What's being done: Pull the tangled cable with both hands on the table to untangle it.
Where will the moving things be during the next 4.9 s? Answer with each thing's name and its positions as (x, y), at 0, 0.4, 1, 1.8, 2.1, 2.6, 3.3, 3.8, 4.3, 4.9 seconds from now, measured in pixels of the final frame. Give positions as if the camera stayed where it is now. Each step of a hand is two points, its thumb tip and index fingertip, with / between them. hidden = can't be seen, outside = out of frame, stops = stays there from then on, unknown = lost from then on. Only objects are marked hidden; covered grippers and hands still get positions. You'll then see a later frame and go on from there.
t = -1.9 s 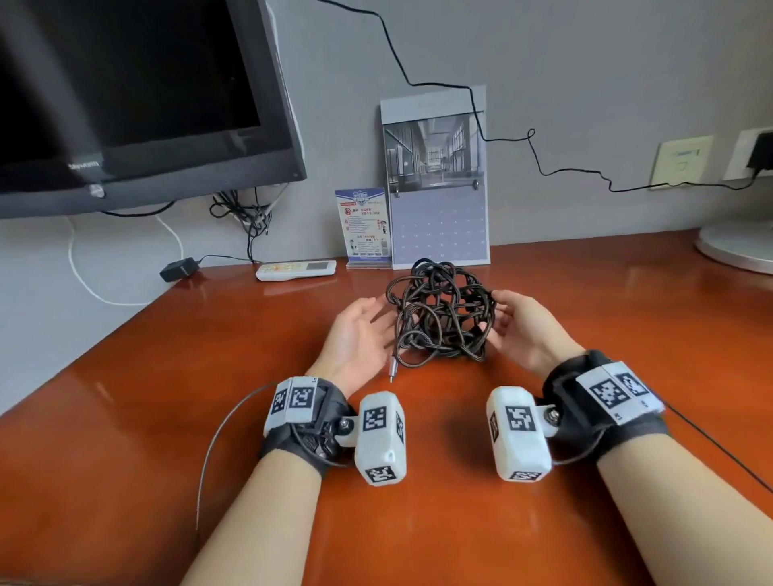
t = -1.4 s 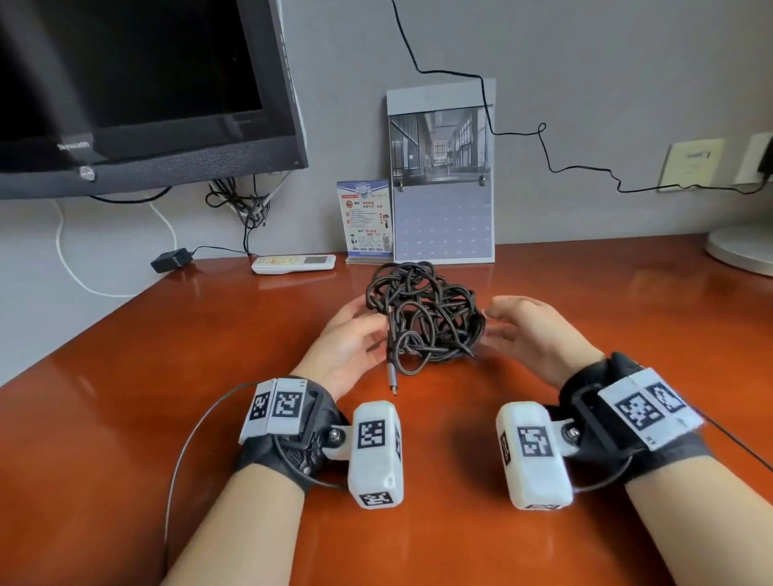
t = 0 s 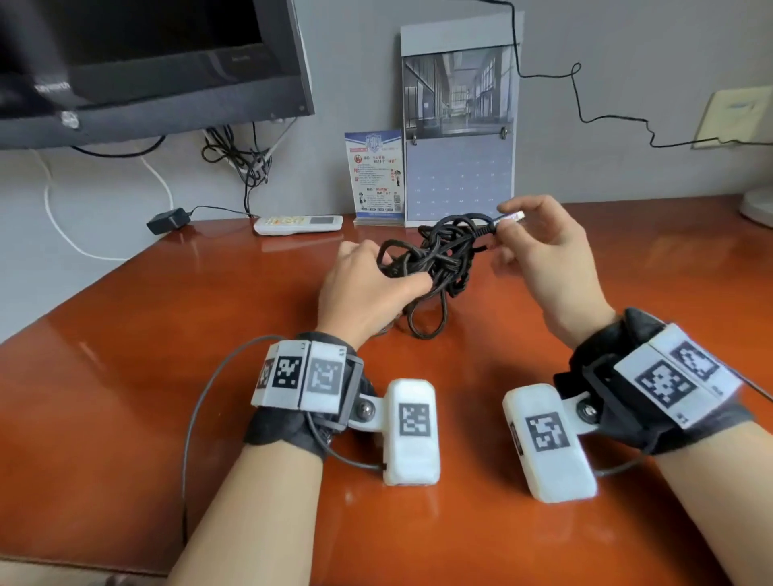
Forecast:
tangled black cable: (440, 260) (410, 259) (422, 270) (429, 284) (439, 303) (445, 305) (443, 263) (429, 278) (439, 276) (444, 286)
left hand: (432, 273)/(402, 266) (408, 253)/(418, 265) (410, 263)/(416, 278) (396, 247)/(386, 256) (430, 283)/(417, 291) (418, 275)/(408, 260) (402, 262)/(393, 237) (370, 234)/(370, 226) (405, 251)/(405, 257) (417, 314)/(413, 302)
right hand: (499, 222)/(500, 208) (421, 282)/(423, 245) (432, 302)/(441, 241) (435, 268)/(460, 297) (427, 263)/(453, 290) (444, 267)/(474, 290) (441, 266)/(445, 258) (454, 276)/(441, 279) (450, 270)/(448, 263) (466, 285)/(445, 281)

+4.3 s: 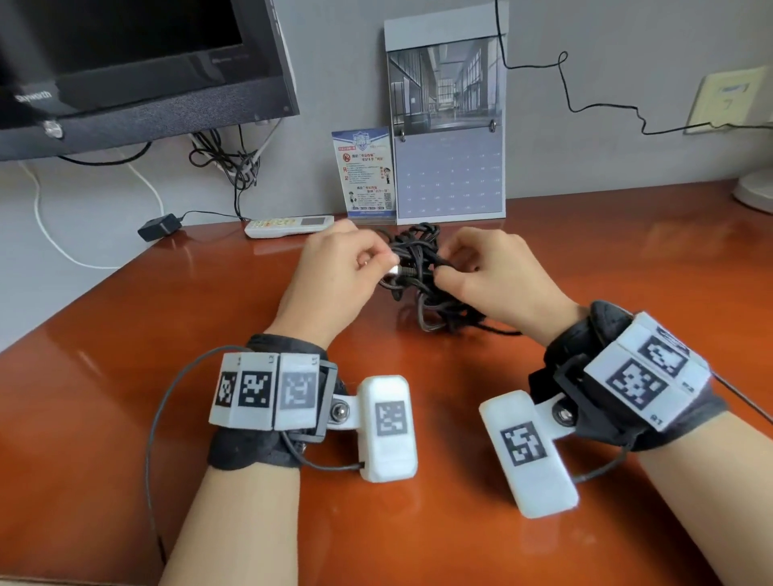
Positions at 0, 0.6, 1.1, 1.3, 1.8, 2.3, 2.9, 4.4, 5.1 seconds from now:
tangled black cable: (428, 275) (434, 285) (449, 280) (451, 272) (449, 285) (452, 297) (482, 306) (477, 305) (469, 296)
left hand: (392, 252)/(392, 257) (407, 314)/(403, 303) (413, 305)/(417, 305) (410, 296)/(416, 297) (424, 298)/(426, 294) (431, 281)/(406, 297) (455, 304)/(455, 285) (440, 270)/(455, 267) (440, 260)/(424, 290)
right hand: (438, 269)/(435, 262) (456, 283)/(435, 279) (488, 276)/(446, 269) (479, 275)/(445, 270) (474, 281)/(437, 282) (468, 268)/(454, 280) (472, 289)/(486, 296) (556, 235)/(563, 245) (530, 238)/(517, 217)

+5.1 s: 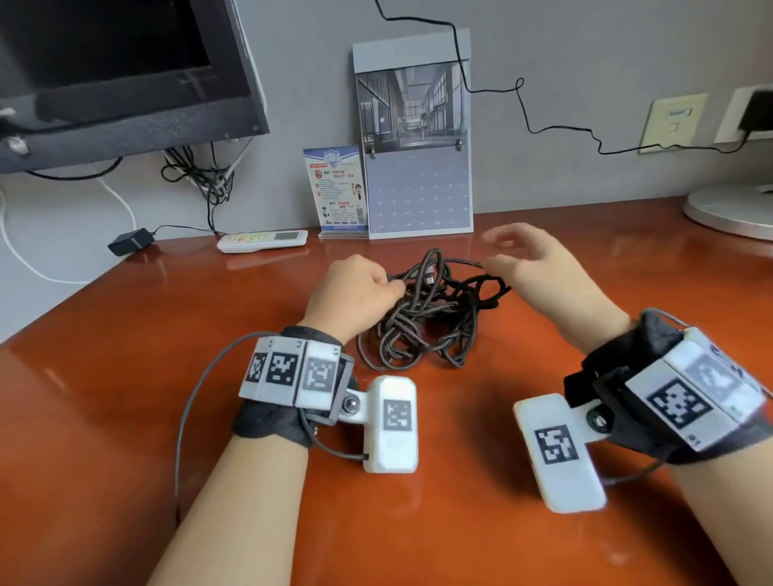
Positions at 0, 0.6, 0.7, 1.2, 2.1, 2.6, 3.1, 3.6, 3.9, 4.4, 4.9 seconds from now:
tangled black cable: (428, 312) (431, 304) (424, 302) (417, 298) (419, 295) (431, 287) (434, 288) (404, 281) (402, 281) (405, 296) (411, 297)
left hand: (401, 277)/(385, 307) (420, 302)/(405, 273) (407, 298)/(396, 274) (394, 292)/(377, 272) (401, 293)/(391, 281) (423, 281)/(428, 276) (418, 279)/(412, 288) (380, 277)/(378, 279) (378, 281)/(377, 281) (335, 284)/(363, 263) (391, 308)/(375, 265)
right hand: (483, 256)/(471, 237) (453, 305)/(446, 308) (461, 313)/(457, 315) (458, 308)/(475, 331) (445, 309)/(478, 339) (444, 294)/(454, 314) (457, 308)/(473, 319) (450, 305)/(471, 320) (491, 111)/(478, 144) (462, 149)/(449, 151) (434, 265)/(412, 275)

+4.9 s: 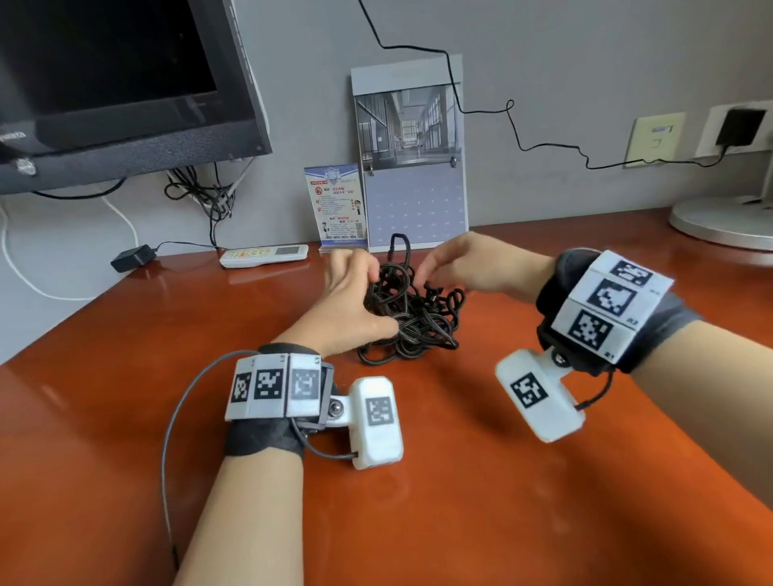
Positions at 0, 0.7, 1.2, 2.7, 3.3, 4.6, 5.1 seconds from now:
tangled black cable: (413, 309) (410, 292) (402, 294) (415, 294) (470, 322) (456, 334) (442, 337)
left hand: (395, 320)/(379, 279) (370, 276)/(383, 277) (357, 270)/(369, 268) (398, 294)/(405, 272) (460, 285)/(504, 269) (460, 272)/(441, 294) (449, 275)/(430, 294)
right hand: (435, 278)/(415, 288) (418, 237)/(385, 227) (419, 253)/(400, 253) (422, 306)/(421, 313) (485, 324)/(479, 341) (482, 295)/(489, 310) (501, 298)/(502, 313)

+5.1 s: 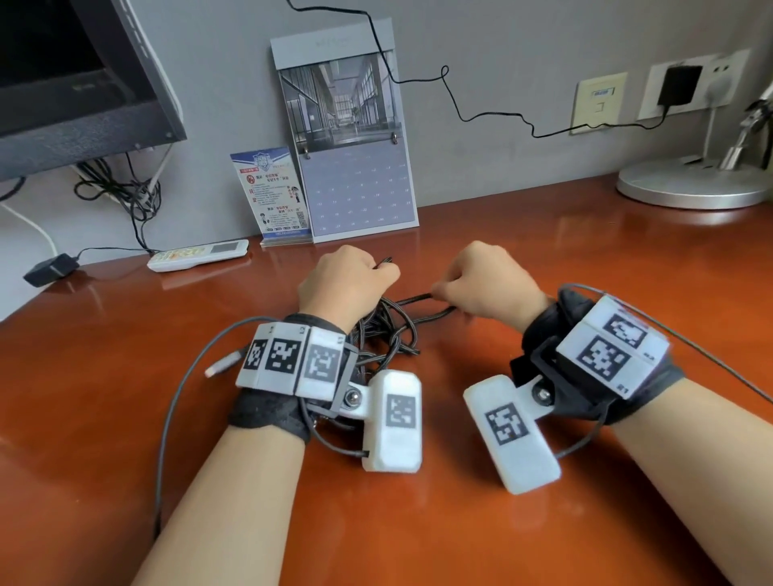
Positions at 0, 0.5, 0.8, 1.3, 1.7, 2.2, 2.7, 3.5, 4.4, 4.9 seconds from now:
tangled black cable: (382, 330) (373, 335) (348, 335) (344, 336) (355, 332) (356, 332) (382, 337) (390, 336) (382, 337) (381, 336)
left hand: (384, 262)/(361, 284) (394, 269)/(371, 289) (358, 269)/(336, 291) (365, 268)/(351, 286) (342, 254)/(340, 258) (347, 270)/(362, 258) (366, 270)/(376, 275) (363, 278)/(357, 284) (361, 262)/(355, 293) (360, 252)/(351, 294)
right hand: (442, 282)/(444, 297) (399, 315)/(407, 319) (497, 265)/(508, 282) (412, 309)/(401, 314) (396, 297)/(388, 298) (366, 324)/(407, 338) (391, 300)/(398, 296) (393, 273)/(398, 303) (394, 256)/(386, 291) (421, 257)/(413, 281)

